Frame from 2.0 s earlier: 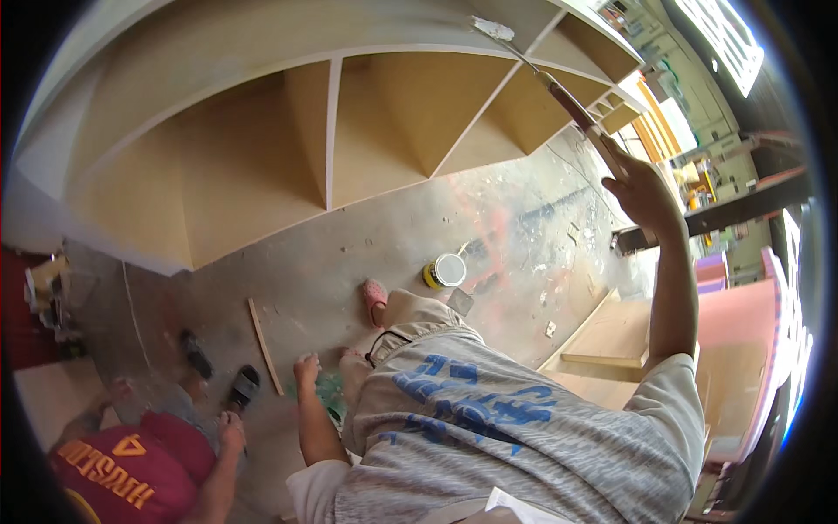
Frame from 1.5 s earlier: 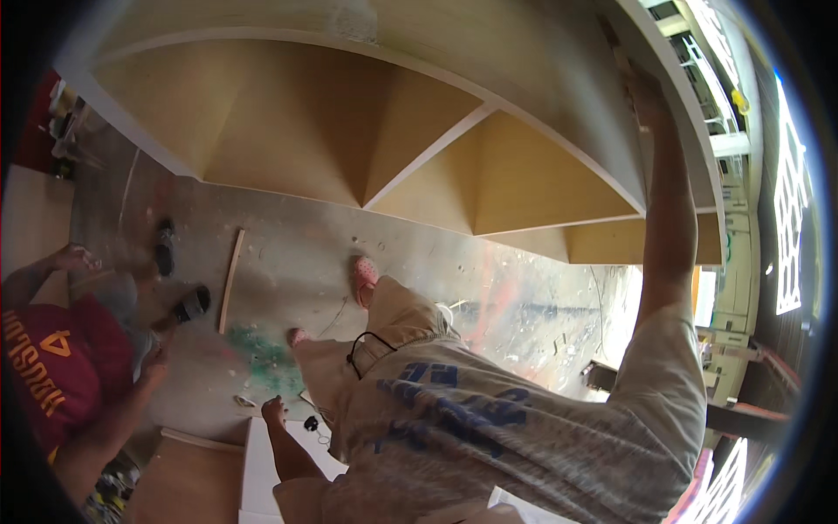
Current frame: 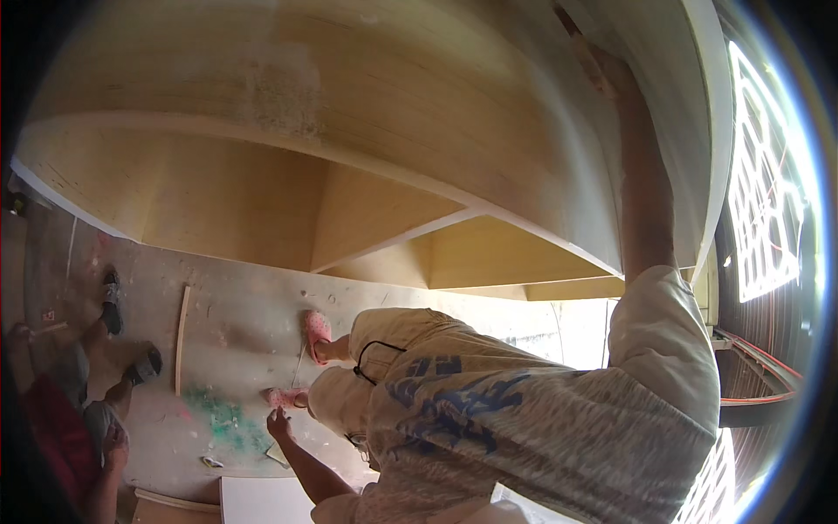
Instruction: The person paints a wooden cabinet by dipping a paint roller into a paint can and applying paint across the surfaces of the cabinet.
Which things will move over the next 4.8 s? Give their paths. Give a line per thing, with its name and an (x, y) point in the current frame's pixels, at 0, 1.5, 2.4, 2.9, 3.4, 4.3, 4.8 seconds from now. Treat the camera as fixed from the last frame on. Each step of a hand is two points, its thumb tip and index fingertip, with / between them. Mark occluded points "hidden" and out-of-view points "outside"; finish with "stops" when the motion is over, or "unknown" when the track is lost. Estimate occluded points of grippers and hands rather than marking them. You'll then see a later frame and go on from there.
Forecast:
paint roller with red grip and wooden extension handle: (574, 31) (585, 485) (615, 412) (592, 402) (531, 69) (521, 31) (535, 486)
left hand: (278, 404)/(276, 405) (212, 428)/(212, 427) (229, 454)/(224, 452) (208, 422)/(206, 417) (223, 463)/(226, 465) (203, 420)/(203, 417) (188, 418)/(188, 420)
right hand: (579, 30)/(573, 49) outside/(594, 502) (586, 484)/(608, 454) (589, 460)/(608, 411) (547, 128)/(541, 109) (537, 82)/(531, 44) outside/(556, 510)

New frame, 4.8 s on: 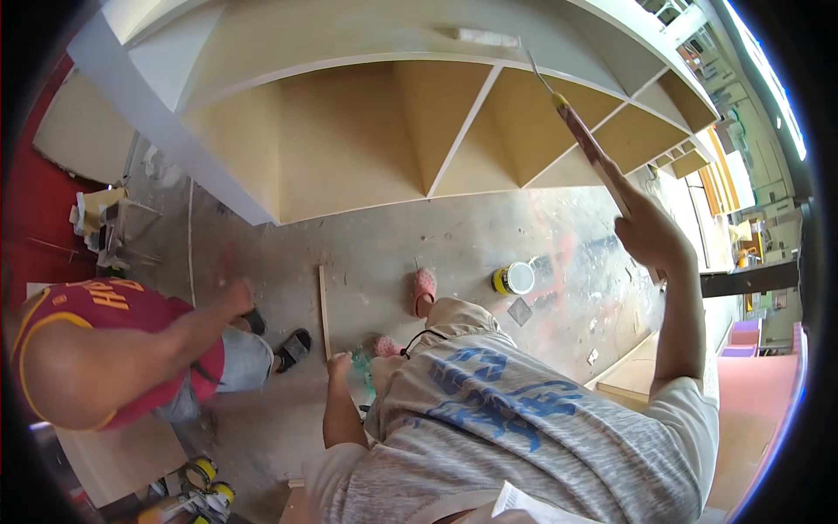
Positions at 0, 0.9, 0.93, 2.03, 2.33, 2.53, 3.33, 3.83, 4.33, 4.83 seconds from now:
paint roller with red grip and wooden extension handle: (575, 126) (675, 136) (674, 135) (635, 108) (594, 63) (548, 27) (553, 34) (557, 38) (605, 183) (626, 206)
left hand: (349, 348)/(349, 353) (424, 332)/(418, 337) (424, 331)/(420, 336) (390, 330)/(383, 330) (353, 373)/(352, 379) (350, 379)/(352, 383) (346, 322)/(342, 319) (381, 216)/(379, 217) (589, 137)/(594, 142) (627, 172)/(628, 178)
right hand: (629, 211)/(606, 147) (709, 183)/(700, 156) (707, 179)/(699, 151) (691, 179)/(685, 144) (674, 130)/(653, 91) (614, 68)/(585, 37) (526, 11)/outside (593, 105)/(582, 77) (623, 287)/(633, 254) (628, 275)/(636, 254)

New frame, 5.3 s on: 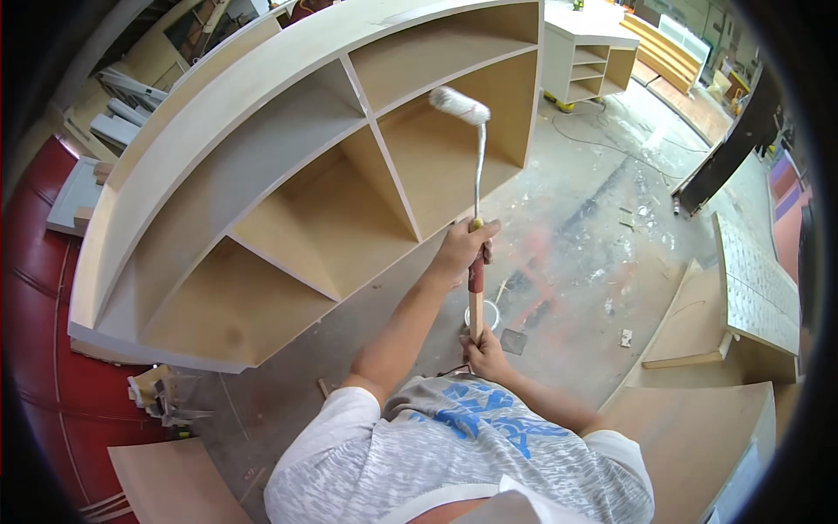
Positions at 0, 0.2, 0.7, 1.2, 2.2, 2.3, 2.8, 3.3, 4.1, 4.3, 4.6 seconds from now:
paint roller with red grip and wooden extension handle: (477, 262) (488, 281) (478, 288) (531, 321) (491, 307) (494, 306) (499, 308) (501, 310) (485, 325) (445, 290) (275, 222)
left hand: (498, 224)/(490, 231) (522, 246)/(506, 248) (491, 278)/(483, 276) (373, 406)/(372, 408) (484, 511)/(483, 513) (487, 510)/(486, 512) (468, 498)/(468, 503) (454, 478)/(456, 483) (394, 466)/(396, 466) (394, 459)/(397, 461) (390, 460)/(395, 462)
right hand: (462, 336)/(466, 330) (451, 337)/(458, 347) (456, 356)/(461, 365) (544, 360)/(550, 363) (508, 316)/(498, 310) (518, 316)/(505, 309) (522, 318)/(518, 315) (519, 323)/(516, 321) (501, 370)/(505, 370) (480, 347)/(480, 346) (341, 243)/(327, 219)

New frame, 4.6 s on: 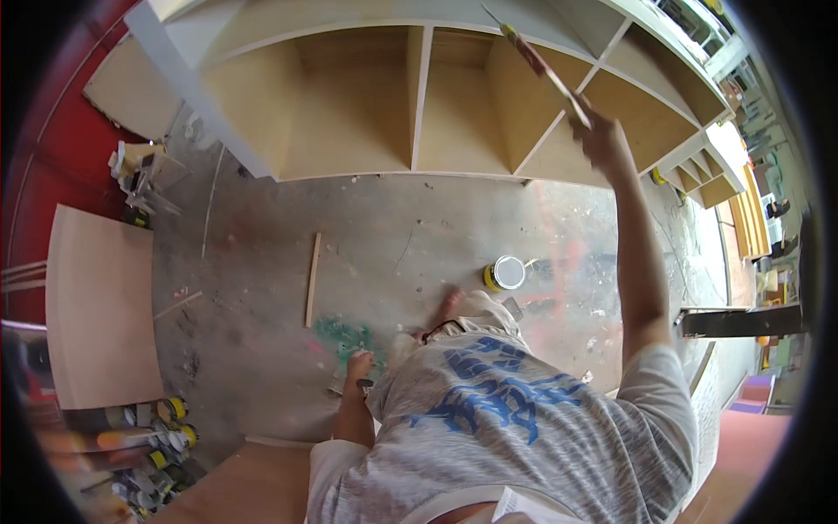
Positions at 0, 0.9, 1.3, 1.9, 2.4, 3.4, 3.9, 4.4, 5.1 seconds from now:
paint roller with red grip and wooden extension handle: (529, 55) outside outside (431, 51) outside outside (391, 61) outside outside
left hand: (372, 349)/(373, 354) (342, 336)/(342, 341) (299, 296)/(299, 299) (285, 274)/(284, 275) (280, 314)/(280, 317) (270, 281)/(271, 284) (266, 296)/(266, 300) (296, 329)/(294, 331) (334, 312)/(333, 315)
right hand: (576, 118)/(574, 94) outside outside (496, 141)/(476, 78) (436, 7)/outside (384, 7)/outside (423, 160)/(431, 96) outside outside

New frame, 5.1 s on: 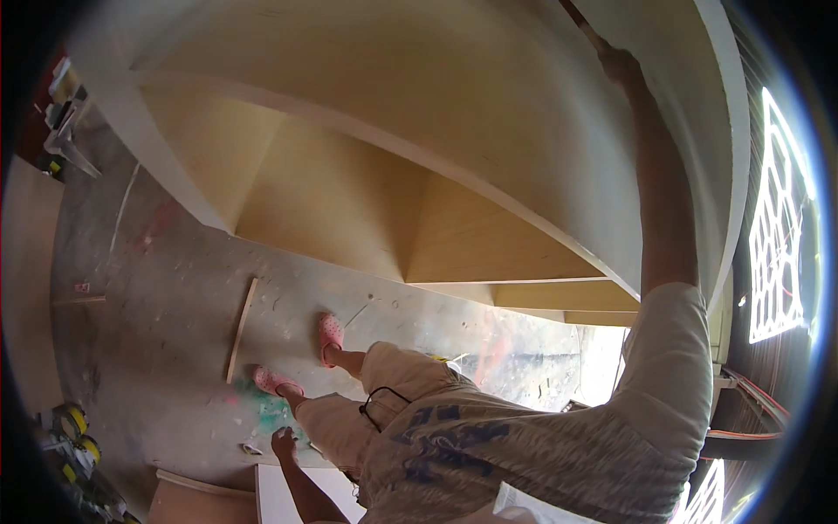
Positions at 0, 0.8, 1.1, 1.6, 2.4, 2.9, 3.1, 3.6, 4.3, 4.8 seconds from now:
paint roller with red grip and wooden extension handle: (576, 16) outside outside (627, 72) (657, 323) (660, 363) (658, 358) (680, 324) (665, 352) (657, 365)
left hand: (289, 426)/(284, 423) (281, 404)/(276, 403) (291, 421)/(286, 420) (284, 401)/(279, 399) (257, 399)/(256, 401) (232, 371)/(228, 365) (242, 396)/(239, 392) (320, 407)/(309, 402) (323, 451)/(314, 449) (310, 357)/(300, 344)
right hand: (599, 51)/(597, 36) (596, 45)/(599, 25) (567, 1)/outside (648, 117)/(649, 102) (647, 427)/(669, 382) (643, 445)/(667, 408) (655, 422)/(672, 395) (700, 359)/(705, 345) (678, 390)/(684, 377) (659, 438)/(671, 412)

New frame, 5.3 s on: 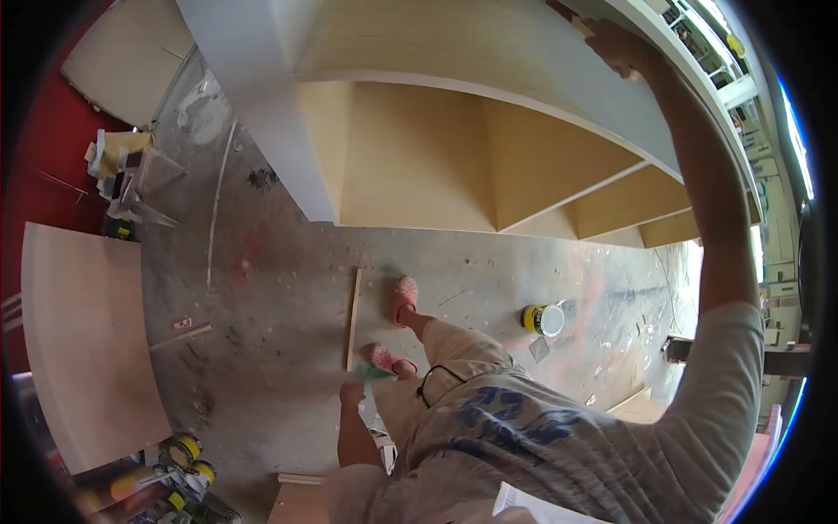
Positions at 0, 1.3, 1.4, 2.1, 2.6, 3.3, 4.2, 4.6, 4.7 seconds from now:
paint roller with red grip and wooden extension handle: (562, 10) (641, 339) (641, 339) (603, 125) outside (581, 78) (638, 99) (588, 10) (592, 11)
left hand: (365, 379)/(365, 383) (304, 336)/(302, 340) (304, 336)/(304, 340) (302, 365)/(302, 365) (331, 393)/(330, 393) (323, 338)/(323, 339) (326, 370)/(325, 370) (362, 391)/(358, 392) (373, 387)/(368, 388)
right hand: (592, 39)/(589, 28) (632, 470)/(667, 419) (630, 472)/(659, 427) (641, 213)/(648, 176) outside (632, 171)/(615, 103) (669, 165)/(665, 124) (609, 34)/(596, 12) (615, 37)/(601, 15)

